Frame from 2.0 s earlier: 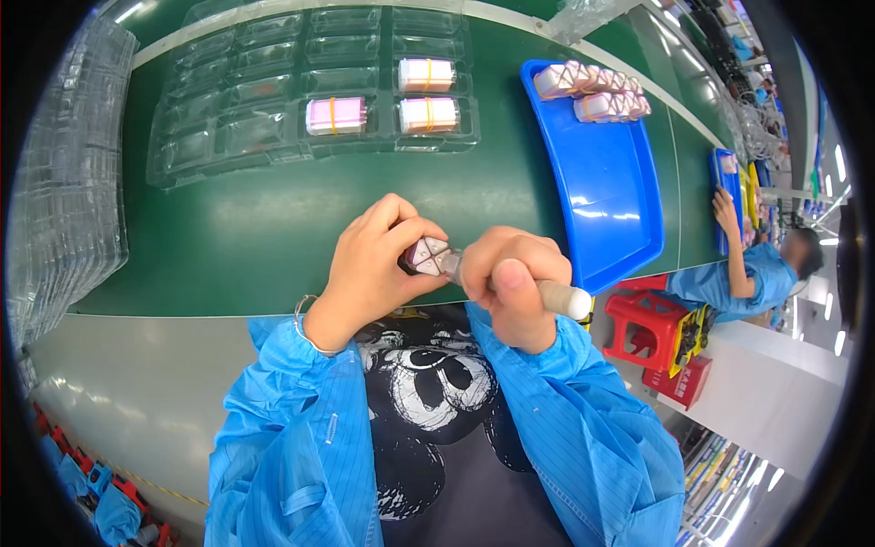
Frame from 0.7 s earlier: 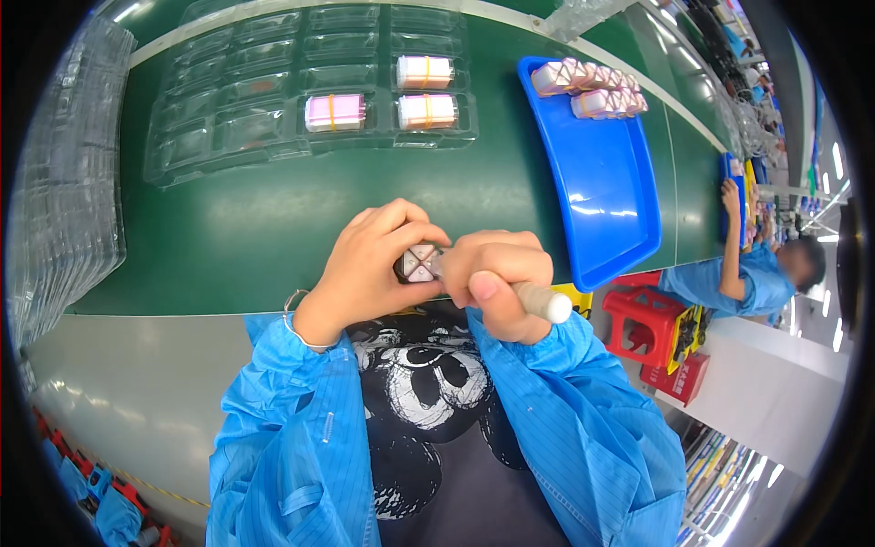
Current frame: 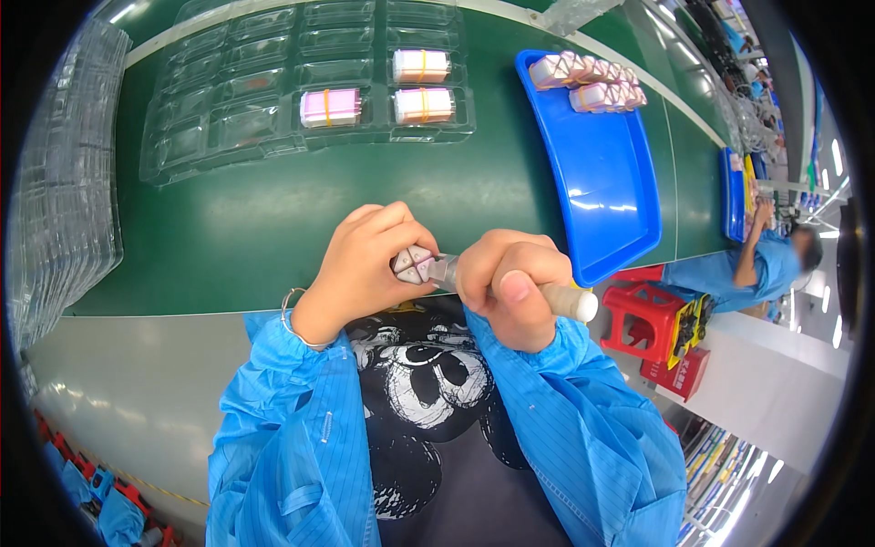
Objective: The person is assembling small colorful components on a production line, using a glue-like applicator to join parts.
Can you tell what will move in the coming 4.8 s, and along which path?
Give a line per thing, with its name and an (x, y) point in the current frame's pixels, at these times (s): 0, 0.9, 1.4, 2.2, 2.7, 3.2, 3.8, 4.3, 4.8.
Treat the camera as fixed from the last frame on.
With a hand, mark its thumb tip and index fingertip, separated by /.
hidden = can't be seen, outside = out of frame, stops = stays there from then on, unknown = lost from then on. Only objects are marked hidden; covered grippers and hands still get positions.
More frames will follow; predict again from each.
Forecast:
cream-handled tool with metal tip: (514, 287) (551, 253) (432, 193) (518, 215) (577, 96) (580, 95) (539, 211) (539, 253) (526, 255)
rubber-banded pink and white component bundle: (413, 265) (407, 251) (385, 249) (434, 190) (363, 81) (336, 65) stops
rubber-banded pink and white component bundle: (587, 98) (587, 98) (587, 98) (587, 98) (587, 98) (591, 93) (424, 236) stops
left hand: (424, 280)/(426, 251) (430, 269)/(424, 234) (304, 175)/(401, 187) (408, 206)/(409, 171) (338, 108)/(338, 67) (307, 89)/(307, 55) (426, 257)/(432, 212) stops
right hand: (498, 278)/(492, 304) (562, 224)/(541, 252) (392, 200)/(395, 211) (469, 230)/(467, 192) (557, 96)/(571, 79) (552, 89)/(574, 75) (500, 221)/(493, 191) (539, 263)/(524, 278) (495, 266)/(503, 273)

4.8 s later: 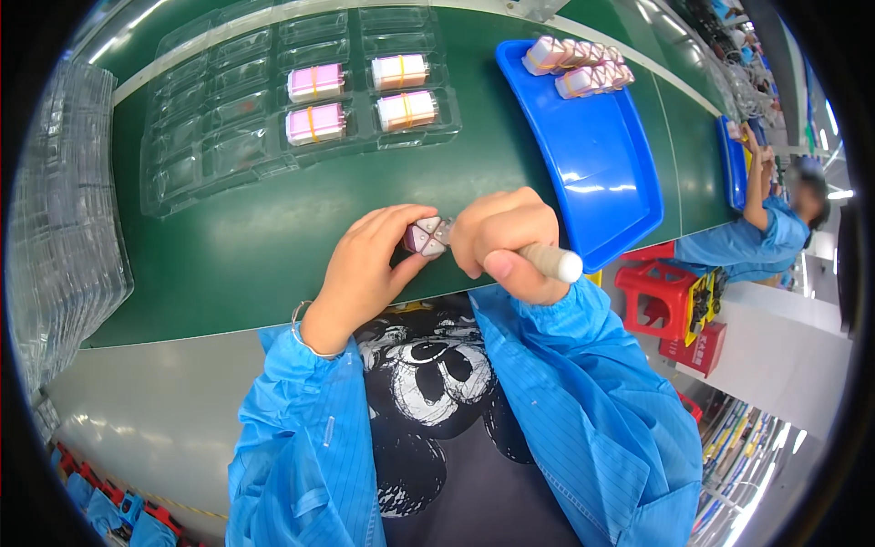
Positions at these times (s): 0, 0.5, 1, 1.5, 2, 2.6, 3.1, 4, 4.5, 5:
cream-handled tool with metal tip: (517, 250) (533, 247) (513, 259) (497, 262) (527, 264) (498, 277) (507, 259) (484, 279) (538, 219) (443, 189)
rubber-banded pink and white component bundle: (427, 237) (420, 237) (410, 250) (415, 251) (410, 253) (411, 259) (408, 258) (407, 264) (378, 252) (397, 270)
left hand: (425, 254)/(431, 212) (423, 255)/(424, 217) (438, 263)/(423, 204) (429, 265)/(424, 228) (424, 273)/(421, 230) (428, 266)/(410, 241) (426, 278)/(422, 240) (423, 273)/(417, 246) (415, 260)/(405, 230) (312, 191)/(416, 199)
right hand: (486, 264)/(497, 269) (547, 245)/(527, 267) (510, 253)/(502, 278) (464, 265)/(472, 282) (530, 268)/(519, 286) (462, 289)/(476, 298) (506, 263)/(500, 284) (446, 279)/(460, 298) (520, 182)/(511, 210) (394, 210)/(398, 228)

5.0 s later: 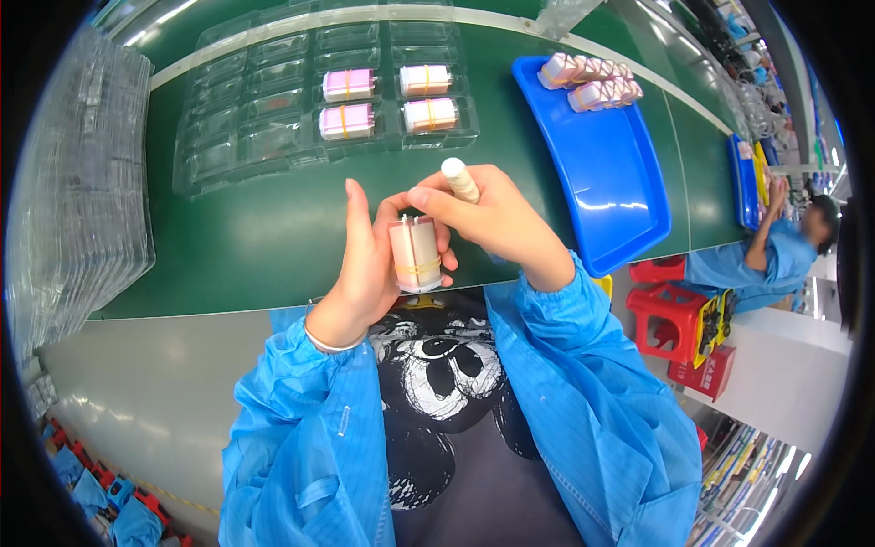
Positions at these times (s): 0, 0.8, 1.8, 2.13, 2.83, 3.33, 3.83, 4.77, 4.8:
cream-handled tool with metal tip: (462, 183) (570, 181) (605, 109) (575, 177) (538, 234) (555, 216) (542, 219) (526, 234) (526, 234)
rubber-banded pink and white component bundle: (416, 254) (449, 179) (362, 108) (349, 53) stops
rubber-banded pink and white component bundle: (584, 97) (584, 97) (585, 120) (540, 164) (437, 220) (440, 239) (438, 232) (445, 236) (445, 236)
left hand: (342, 178)/(436, 196) (431, 211)/(417, 156) (333, 134)/(329, 116) (327, 75)/(323, 43) (417, 199)/(417, 134) (440, 255)/(444, 211) (456, 258)/(438, 193) (453, 257)/(448, 200) (453, 257)/(448, 201)
right hand: (416, 198)/(418, 218) (524, 186)/(518, 130) (589, 115)/(591, 92) (546, 175)/(540, 143) (490, 225)/(479, 212) (551, 188)/(532, 176) (560, 193)/(529, 191) (505, 225)/(481, 230) (503, 226)/(479, 231)

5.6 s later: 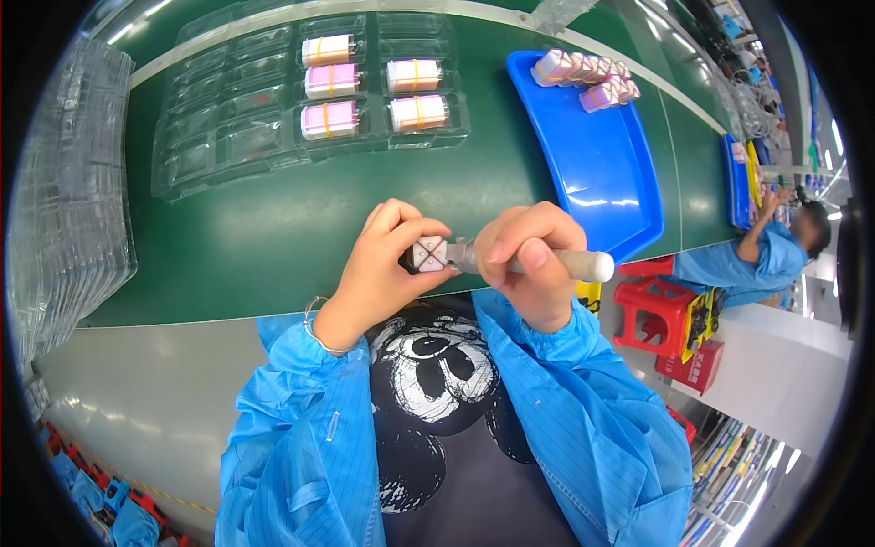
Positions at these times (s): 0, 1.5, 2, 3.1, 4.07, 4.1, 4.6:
cream-handled tool with metal tip: (528, 261) (513, 280) (535, 271) (539, 258) (498, 218) (501, 217) (649, 140)
rubber-banded pink and white component bundle: (429, 254) (426, 264) (422, 262) (418, 267) (423, 238) (426, 234) (413, 148)
left hand: (444, 268)/(444, 229) (444, 280)/(440, 248) (438, 288)/(446, 232) (442, 280)/(435, 229) (333, 184)/(387, 182) (339, 187)/(388, 181) (390, 188)/(384, 135)
right hand: (525, 246)/(494, 254) (489, 287)/(475, 296) (537, 275)/(517, 290) (553, 240)/(522, 256) (441, 249)/(427, 207) (447, 248)/(434, 205) (605, 126)/(614, 97)

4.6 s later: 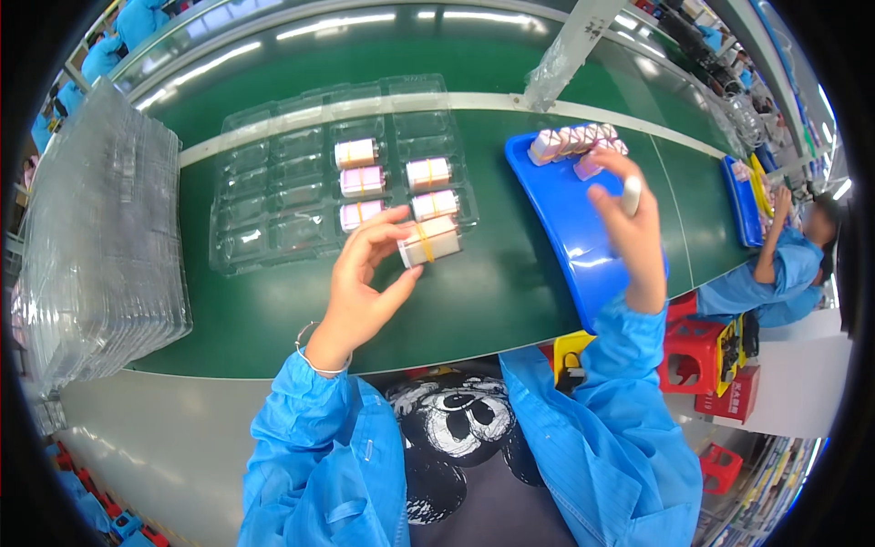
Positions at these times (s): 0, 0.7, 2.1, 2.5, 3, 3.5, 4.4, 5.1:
cream-handled tool with metal tip: (629, 198) (601, 168) (547, 284) (524, 308) (520, 309) (553, 292) (526, 270) (503, 290)
rubber-banded pink and white component bundle: (357, 153) (357, 153) (357, 153) (357, 153) (357, 153) (356, 152) (366, 154) (442, 268)
rubber-banded pink and white component bundle: (429, 241) (421, 137) (431, 148) stops
rubber-banded pink and white component bundle: (589, 165) (588, 166) (442, 303) stops
left hand: (416, 272)/(407, 230) (406, 148)/(392, 118) (449, 325)/(441, 276) (453, 318)/(443, 286) (449, 324)/(438, 281) (333, 162)/(335, 138) (352, 187)/(340, 153) (444, 319)/(405, 274)
right hand: (589, 195)/(594, 167) (588, 168)/(600, 153) (532, 256)/(514, 251) (522, 290)/(498, 283) (518, 291)/(494, 290) (520, 277)/(508, 276) (482, 266)/(477, 232) (447, 311)/(444, 217)

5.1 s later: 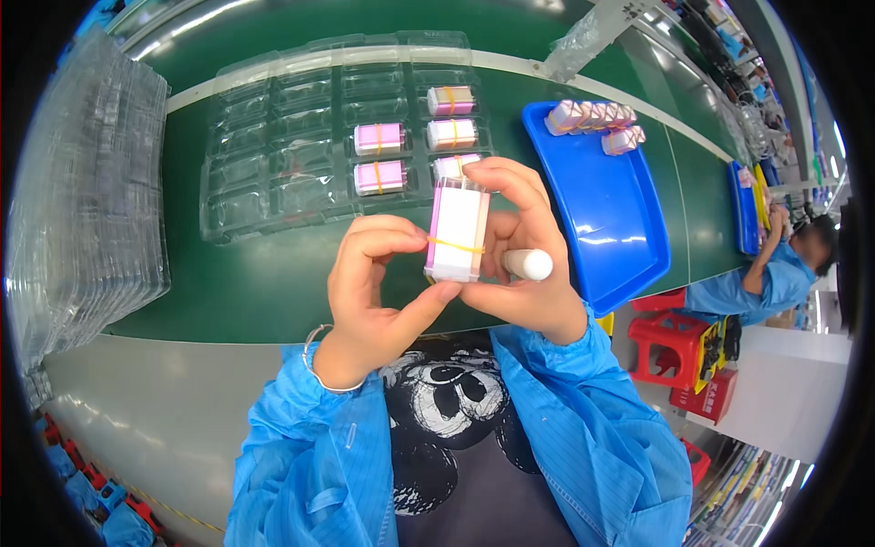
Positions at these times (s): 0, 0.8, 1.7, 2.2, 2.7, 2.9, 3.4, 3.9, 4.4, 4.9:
cream-handled tool with metal tip: (524, 263) (525, 274) (536, 301) (542, 311) (552, 327) (544, 331) (510, 348) (511, 353) (507, 324) (515, 318)
rubber-banded pink and white component bundle: (458, 232) (453, 279) (455, 302) (462, 301) (462, 304) (447, 305) (430, 302) (425, 315) (431, 299) (478, 310)
left hand: (455, 289)/(416, 236) (454, 318)/(433, 228) (461, 342)/(432, 241) (467, 354)/(433, 238) (467, 360)/(447, 247) (455, 366)/(429, 244) (391, 341)/(374, 221) (387, 333)/(356, 222) (421, 338)/(364, 223) (457, 339)/(397, 224)
right hand: (458, 280)/(467, 176) (464, 322)/(456, 224) (464, 332)/(459, 240) (466, 341)/(479, 231) (474, 352)/(487, 249) (459, 356)/(470, 250) (431, 343)/(449, 231) (436, 333)/(443, 252) (453, 320)/(447, 217) (460, 327)/(465, 220)

